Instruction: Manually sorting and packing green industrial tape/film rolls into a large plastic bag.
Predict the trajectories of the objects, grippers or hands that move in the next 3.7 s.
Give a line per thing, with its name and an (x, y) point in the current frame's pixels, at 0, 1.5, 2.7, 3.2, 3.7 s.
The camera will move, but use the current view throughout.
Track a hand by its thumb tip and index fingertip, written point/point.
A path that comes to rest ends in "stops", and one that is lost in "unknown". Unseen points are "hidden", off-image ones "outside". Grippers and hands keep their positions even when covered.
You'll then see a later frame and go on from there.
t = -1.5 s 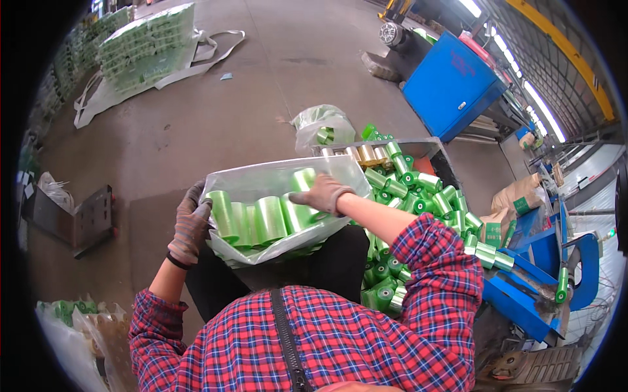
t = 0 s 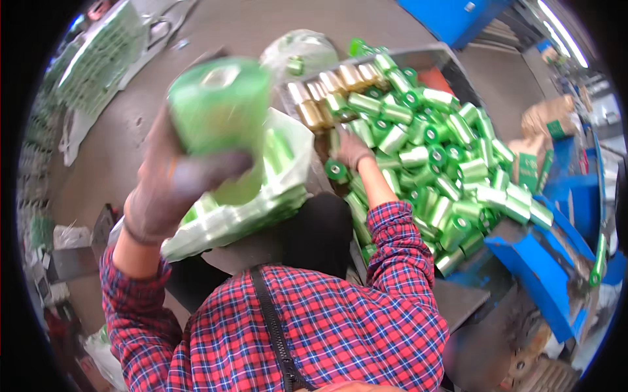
large clear plastic bag of green rolls: (250, 206) (187, 231) (187, 225) (178, 136) (171, 129)
left hand: (246, 161)/(226, 73) (143, 246)/(150, 242) (119, 228)/(125, 215) (118, 154)/(132, 159) (137, 164)/(148, 180)
right hand: (336, 156)/(339, 124) (293, 150)/(305, 120) (303, 142)/(305, 116) (284, 83)/(282, 65) (275, 76)/(278, 100)

